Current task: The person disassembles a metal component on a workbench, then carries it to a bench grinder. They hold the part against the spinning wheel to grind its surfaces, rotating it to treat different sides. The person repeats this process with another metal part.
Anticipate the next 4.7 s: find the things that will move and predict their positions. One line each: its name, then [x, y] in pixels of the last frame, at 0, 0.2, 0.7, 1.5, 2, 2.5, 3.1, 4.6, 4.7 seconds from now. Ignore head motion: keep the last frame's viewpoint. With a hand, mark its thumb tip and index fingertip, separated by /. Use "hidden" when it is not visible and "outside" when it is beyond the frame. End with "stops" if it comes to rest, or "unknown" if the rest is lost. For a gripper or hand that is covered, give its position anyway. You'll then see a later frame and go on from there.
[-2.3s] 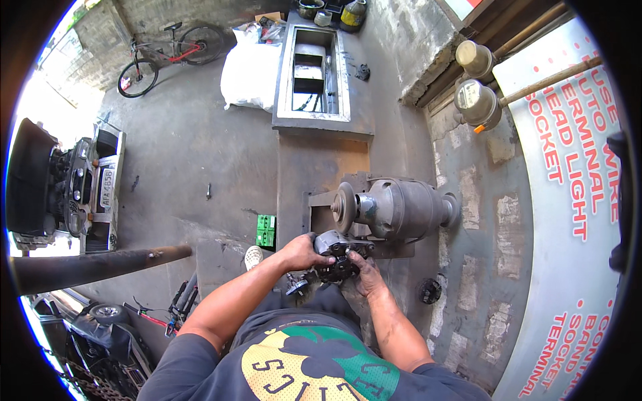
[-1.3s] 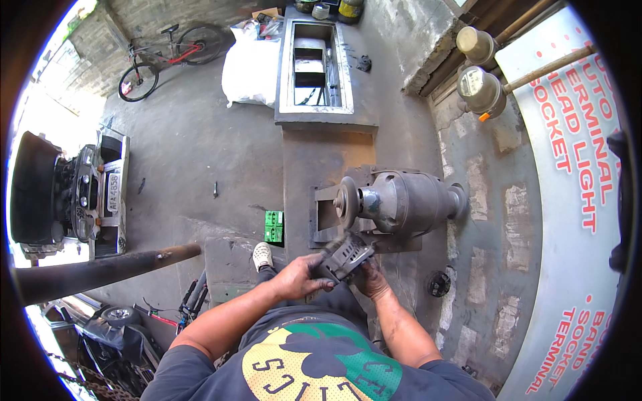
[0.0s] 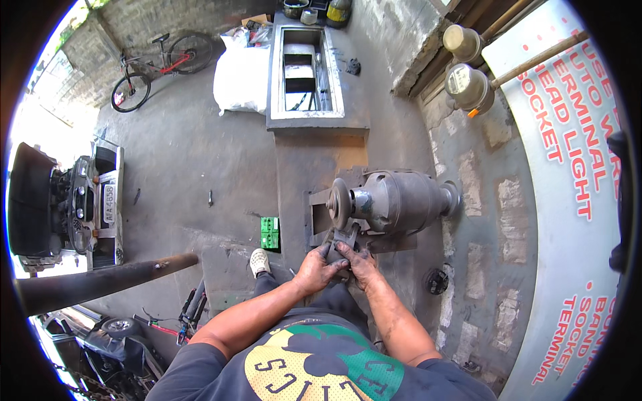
silver vented alternator housing: [341, 247] [339, 246] [333, 265] [330, 252] [331, 251] [345, 260] [340, 263] [346, 260] [348, 262]
left hand: [345, 263]/[342, 250] [345, 258]/[343, 246] [323, 295]/[321, 258] [326, 250]/[316, 244] [330, 249]/[320, 241] [343, 260]/[331, 252] [333, 282]/[324, 251] [342, 253]/[331, 244] [345, 254]/[334, 246]
right hand: [338, 244]/[336, 240] [337, 240]/[335, 240] [355, 282]/[338, 254] [335, 249]/[338, 236] [337, 246]/[346, 237] [350, 259]/[355, 245] [341, 282]/[360, 239] [356, 256]/[353, 246] [359, 259]/[354, 248]

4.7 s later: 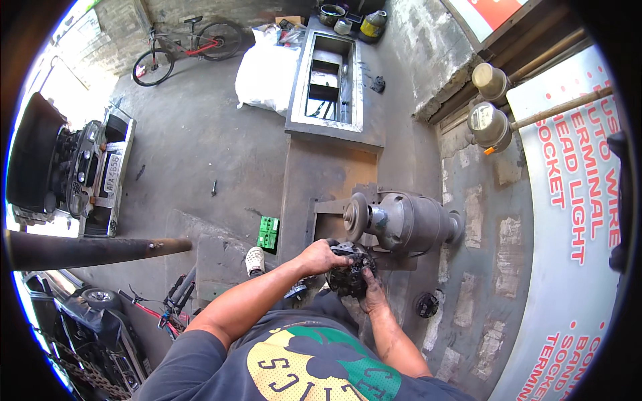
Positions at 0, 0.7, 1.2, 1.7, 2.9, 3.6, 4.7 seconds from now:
silver vented alternator housing: [351, 270] [351, 259] [339, 259] [343, 261] [353, 259] [348, 259] [340, 258]
left hand: [351, 262]/[340, 253] [346, 252]/[340, 250] [333, 260]/[327, 247] [339, 259]/[332, 248] [345, 255]/[337, 250] [351, 258]/[355, 249] [342, 268]/[327, 235]
right hand: [364, 268]/[359, 258] [362, 251]/[359, 248] [347, 257]/[352, 244] [352, 258]/[353, 248] [361, 252]/[357, 247] [365, 252]/[344, 251] [354, 258]/[355, 244]

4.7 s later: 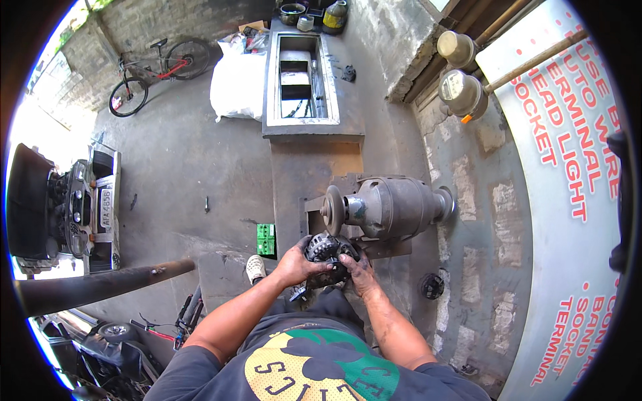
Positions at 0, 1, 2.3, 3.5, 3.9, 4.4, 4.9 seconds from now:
silver vented alternator housing: [329, 259] [340, 265] [321, 275] [337, 260] [336, 266] [331, 253] [334, 289]
left hand: [331, 269]/[313, 238] [327, 266]/[326, 251] [309, 266]/[325, 254] [320, 252]/[333, 258] [326, 266]/[334, 254] [316, 237]/[330, 246] [325, 286]/[335, 263]
right hand: [341, 257]/[344, 242] [360, 255]/[351, 248] [351, 247]/[329, 251] [356, 244]/[343, 242] [362, 255]/[348, 249] [350, 234]/[340, 233] [357, 266]/[337, 267]

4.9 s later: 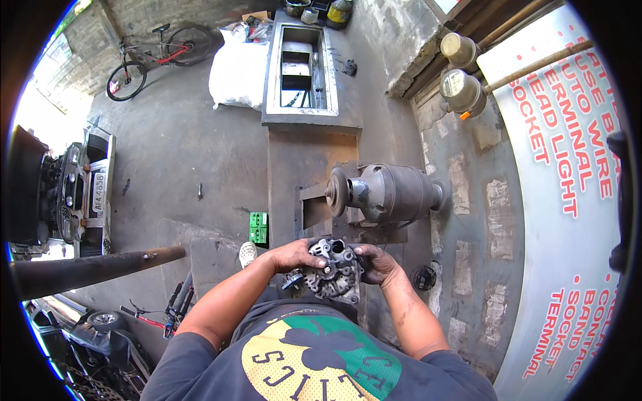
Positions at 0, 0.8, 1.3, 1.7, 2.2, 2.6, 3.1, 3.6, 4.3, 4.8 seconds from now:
silver vented alternator housing: [334, 271] [317, 238] [323, 237] [325, 244] [323, 250] [325, 238] [334, 264] [341, 242] [342, 260] [305, 265]
left hand: [326, 266]/[334, 246] [301, 221]/[316, 227] [311, 221]/[324, 226] [308, 235]/[321, 250] [309, 229]/[324, 238] [315, 215]/[327, 226] [321, 257]/[326, 244] [335, 258]/[331, 228] [332, 275]/[327, 239] [246, 245]/[241, 242]
right hand: [357, 248]/[337, 249] [335, 225]/[325, 221] [343, 229]/[334, 222] [348, 236]/[334, 230] [348, 239]/[333, 234] [349, 222]/[337, 219] [362, 252]/[341, 250] [349, 242]/[354, 227] [361, 256]/[346, 251] [315, 258]/[310, 263]

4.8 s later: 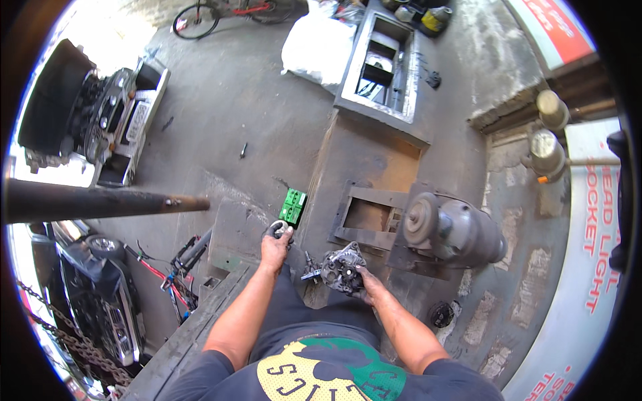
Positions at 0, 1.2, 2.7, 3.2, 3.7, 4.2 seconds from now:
silver vented alternator housing: [344, 270] [323, 242] stops
dark round alternator stator assembly: [442, 315] [442, 315] [443, 309] [446, 321] [422, 298] [402, 271]
left hand: [290, 230]/[284, 225] [296, 252]/[286, 247] [285, 252]/[275, 237] [317, 271]/[317, 255] [395, 260]/[393, 268] [376, 231]/[383, 245]
right hand: [356, 265]/[347, 268] [325, 263]/[334, 257] [420, 314]/[423, 308] [439, 324]/[437, 312] [420, 273]/[403, 268] [413, 248]/[395, 246]

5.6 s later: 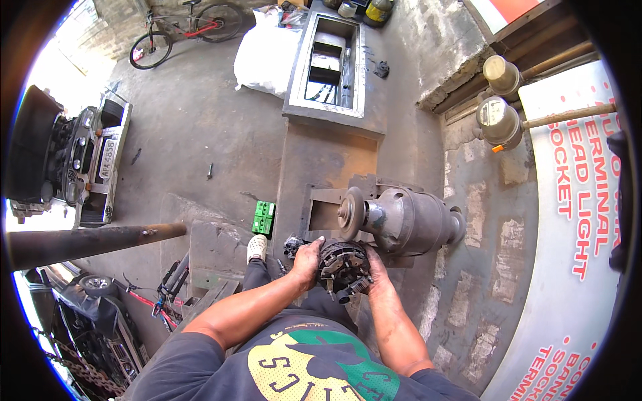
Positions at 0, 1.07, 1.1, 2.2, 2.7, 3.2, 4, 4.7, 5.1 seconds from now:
right hand: [361, 242]/[348, 244] [365, 249]/[348, 249] [365, 249]/[348, 249] [362, 244]/[347, 246] [365, 245]/[346, 249] [367, 247]/[347, 248] [361, 242]/[342, 246] [365, 253]/[344, 256] [363, 248]/[343, 248]

